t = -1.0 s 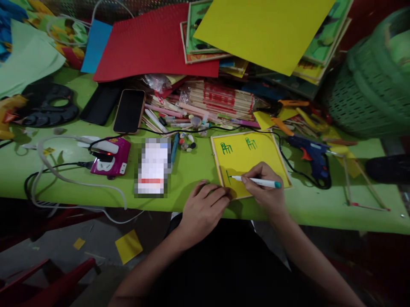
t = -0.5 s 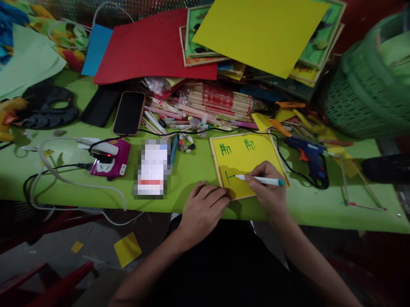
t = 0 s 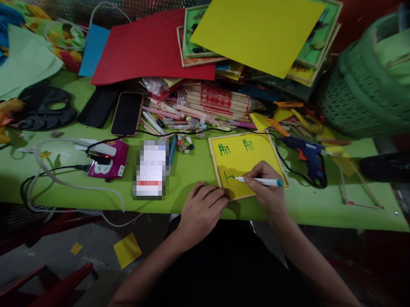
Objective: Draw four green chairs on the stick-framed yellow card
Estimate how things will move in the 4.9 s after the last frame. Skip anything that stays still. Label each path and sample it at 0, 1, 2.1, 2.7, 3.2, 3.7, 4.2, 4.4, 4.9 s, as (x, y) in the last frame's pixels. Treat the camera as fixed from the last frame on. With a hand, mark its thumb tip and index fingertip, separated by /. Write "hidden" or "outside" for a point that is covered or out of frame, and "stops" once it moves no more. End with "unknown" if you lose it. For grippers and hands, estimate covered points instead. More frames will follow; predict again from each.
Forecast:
white marker with green end: (259, 181) (260, 183) (259, 172) (252, 177) (251, 178) (255, 181) (257, 184) stops
right hand: (244, 176)/(251, 180) (246, 180)/(252, 183) (246, 170)/(250, 166) (241, 173)/(246, 174) (241, 174)/(246, 176) (243, 178)/(247, 179) (245, 180)/(250, 183) stops

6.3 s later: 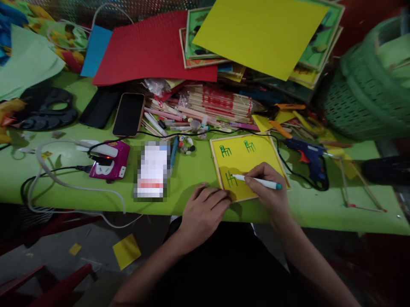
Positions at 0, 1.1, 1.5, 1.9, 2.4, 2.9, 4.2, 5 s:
white marker with green end: (257, 181) (262, 179) (266, 183) (266, 184) (274, 174) (258, 178) (257, 175) (256, 179)
right hand: (245, 177)/(250, 180) (251, 175)/(257, 180) (254, 179)/(259, 183) (255, 180)/(259, 184) (266, 171)/(271, 169) (247, 176)/(251, 175) (245, 173)/(250, 174) (246, 176)/(251, 178)

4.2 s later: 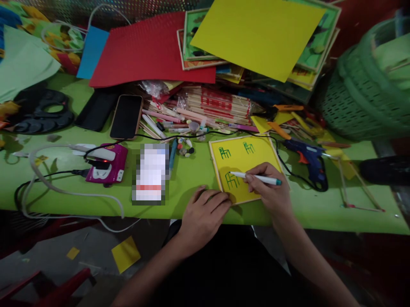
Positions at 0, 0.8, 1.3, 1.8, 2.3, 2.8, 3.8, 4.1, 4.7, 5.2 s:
right hand: (245, 175)/(250, 176) (245, 178)/(250, 180) (244, 181)/(249, 183) (243, 182)/(248, 184) (244, 181)/(249, 183) (252, 176)/(257, 179) stops

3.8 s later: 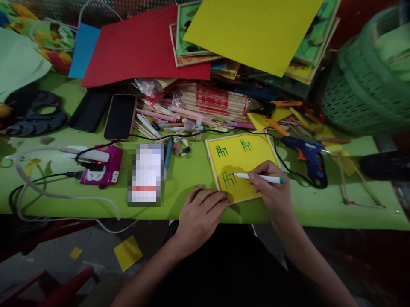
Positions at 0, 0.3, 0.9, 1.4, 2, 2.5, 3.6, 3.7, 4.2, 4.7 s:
white marker with green end: (259, 177) (259, 179) (259, 180) (261, 178) (260, 178) (259, 180) (264, 173) (260, 171) (249, 173) (248, 174)
right hand: (248, 173)/(253, 177) (248, 174)/(254, 178) (247, 176)/(253, 180) (249, 174)/(255, 177) (248, 173)/(253, 177) (247, 176)/(253, 180) (253, 171)/(257, 169) (248, 171)/(253, 168) (237, 171)/(243, 171) (237, 173)/(242, 173)

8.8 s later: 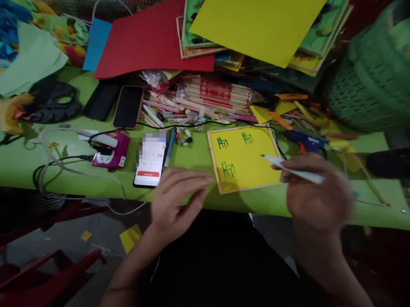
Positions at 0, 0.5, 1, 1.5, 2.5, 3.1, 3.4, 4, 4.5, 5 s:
white marker with green end: (295, 169) (255, 172) (249, 173) (250, 173) (251, 174) (248, 172) (248, 173) (249, 172) (247, 172) (251, 171)
right hand: (319, 170)/(282, 164) (241, 169)/(246, 169) (236, 171)/(241, 171) (237, 171)/(241, 171) stops

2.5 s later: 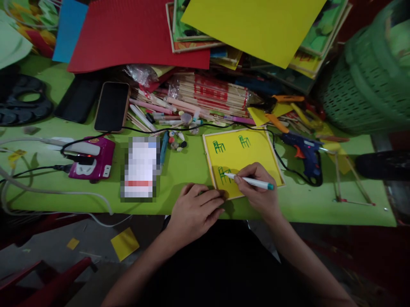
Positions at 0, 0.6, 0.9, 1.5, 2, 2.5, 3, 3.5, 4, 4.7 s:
white marker with green end: (250, 181) (247, 179) (247, 180) (248, 179) (246, 180) (249, 178) (247, 178) (247, 178) (264, 172) (295, 170)
left hand: (221, 207)/(225, 201) (221, 208)/(225, 201) (220, 207)/(225, 201) (221, 207)/(225, 201) (221, 208)/(225, 201) (221, 207)/(225, 201) (221, 208)/(225, 201) (221, 207)/(225, 201) (219, 206)/(225, 199) (215, 199)/(222, 197)
right hand: (235, 177)/(240, 178) (234, 177)/(239, 178) (233, 177)/(238, 178) (234, 177)/(239, 177) (233, 177)/(238, 177) (235, 175)/(241, 176) (233, 176)/(238, 176) (233, 175)/(239, 176) (253, 167)/(256, 168) (294, 166)/(290, 164)

